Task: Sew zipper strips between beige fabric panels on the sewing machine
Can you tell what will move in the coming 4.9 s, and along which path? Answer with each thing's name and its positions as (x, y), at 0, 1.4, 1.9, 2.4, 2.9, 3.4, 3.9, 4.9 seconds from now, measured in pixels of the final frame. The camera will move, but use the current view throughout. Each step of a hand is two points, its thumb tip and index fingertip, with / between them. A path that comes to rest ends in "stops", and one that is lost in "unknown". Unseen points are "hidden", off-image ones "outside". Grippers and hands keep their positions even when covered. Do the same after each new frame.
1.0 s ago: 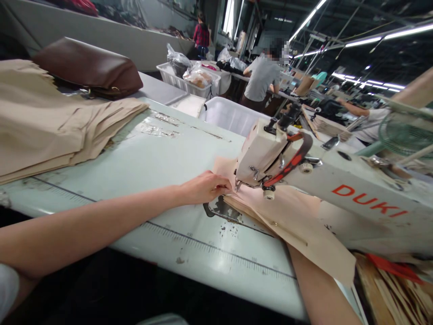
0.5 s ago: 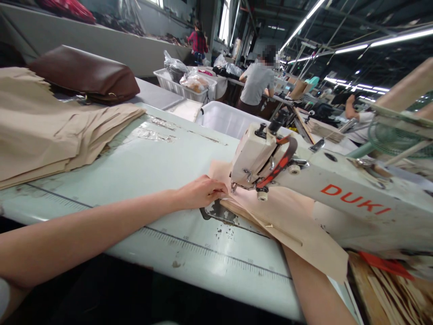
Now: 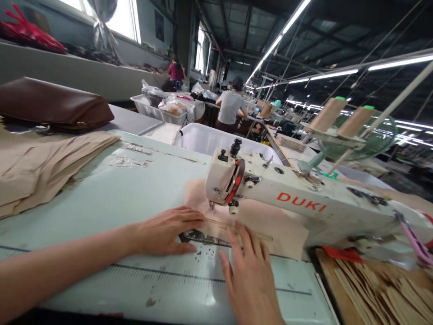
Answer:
beige fabric panel with zipper: (250, 224) (242, 214) (242, 214) (241, 216) (251, 215) (252, 215) (252, 214) (244, 304)
left hand: (196, 250)/(209, 225) (204, 252)/(216, 217) (203, 252)/(215, 218) (202, 249)/(215, 220) (197, 246)/(217, 218) (197, 243)/(216, 215) (202, 245)/(218, 216) outside

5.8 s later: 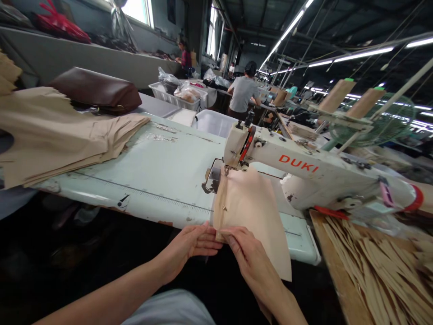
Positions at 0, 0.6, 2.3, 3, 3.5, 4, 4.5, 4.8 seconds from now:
beige fabric panel with zipper: (249, 217) (254, 218) (247, 195) (250, 191) (246, 204) (246, 203) (248, 192) (247, 192)
left hand: (213, 220)/(220, 233) (217, 211)/(217, 207) (217, 203)/(228, 187) (218, 191)/(228, 192) (212, 203)/(228, 197) (215, 222)/(228, 198) (215, 219)/(229, 194) (215, 218)/(229, 196)

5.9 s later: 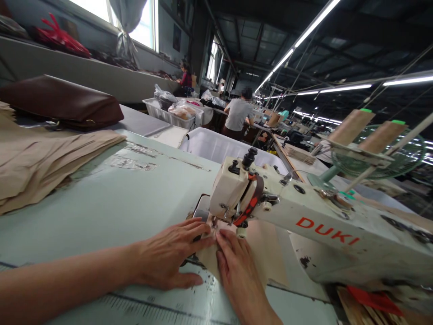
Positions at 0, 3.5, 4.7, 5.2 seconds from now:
beige fabric panel with zipper: (247, 248) (247, 292) (240, 288) (240, 302)
left hand: (199, 283)/(221, 242) (204, 284)/(219, 238) (208, 285)/(221, 238) (208, 284)/(219, 239)
right hand: (222, 251)/(215, 232) (302, 257)/(294, 245) (223, 247)/(217, 228) outside/(208, 283)

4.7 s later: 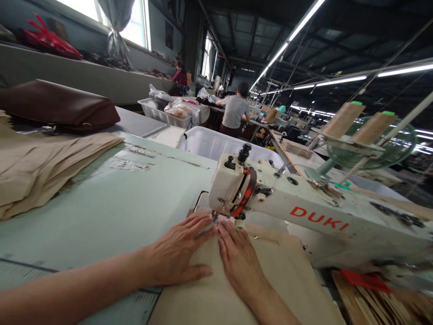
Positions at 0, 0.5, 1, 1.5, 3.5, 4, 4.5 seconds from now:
beige fabric panel with zipper: (240, 275) (240, 288) (240, 285) (239, 283) (173, 282) (174, 222) (202, 241)
left hand: (210, 274)/(221, 231) (210, 273)/(219, 232) (208, 269)/(220, 230) (209, 265)/(220, 228) (237, 234)/(217, 230) unknown
right hand: (223, 240)/(217, 223) outside/(210, 273) (220, 242)/(218, 224) (221, 240)/(219, 222) outside/(215, 283) (129, 285)/(170, 264) (279, 256)/(267, 245)

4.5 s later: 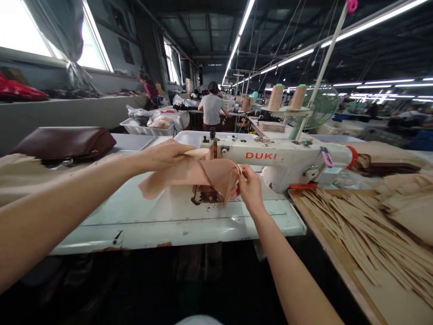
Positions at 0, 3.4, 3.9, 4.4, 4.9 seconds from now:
beige fabric panel with zipper: (200, 175) (206, 226) (205, 218) (206, 219) (208, 211)
left hand: (191, 159)/(195, 159) (204, 192)/(207, 188) (210, 195)/(215, 189) (211, 208)/(215, 191) (212, 212)/(214, 191)

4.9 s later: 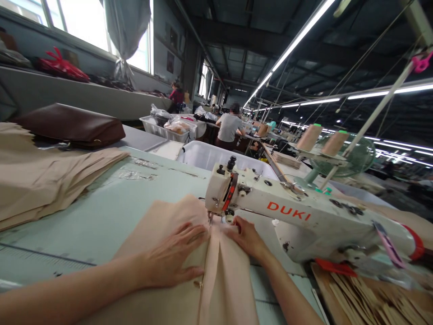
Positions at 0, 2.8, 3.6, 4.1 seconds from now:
beige fabric panel with zipper: (196, 266) (186, 280) (190, 273) (188, 274)
pink thread snips: (389, 246) hidden (217, 232) (216, 232)
left hand: (200, 275)/(212, 238) (201, 263)/(212, 236) (205, 238)/(201, 230) (208, 237)/(202, 230)

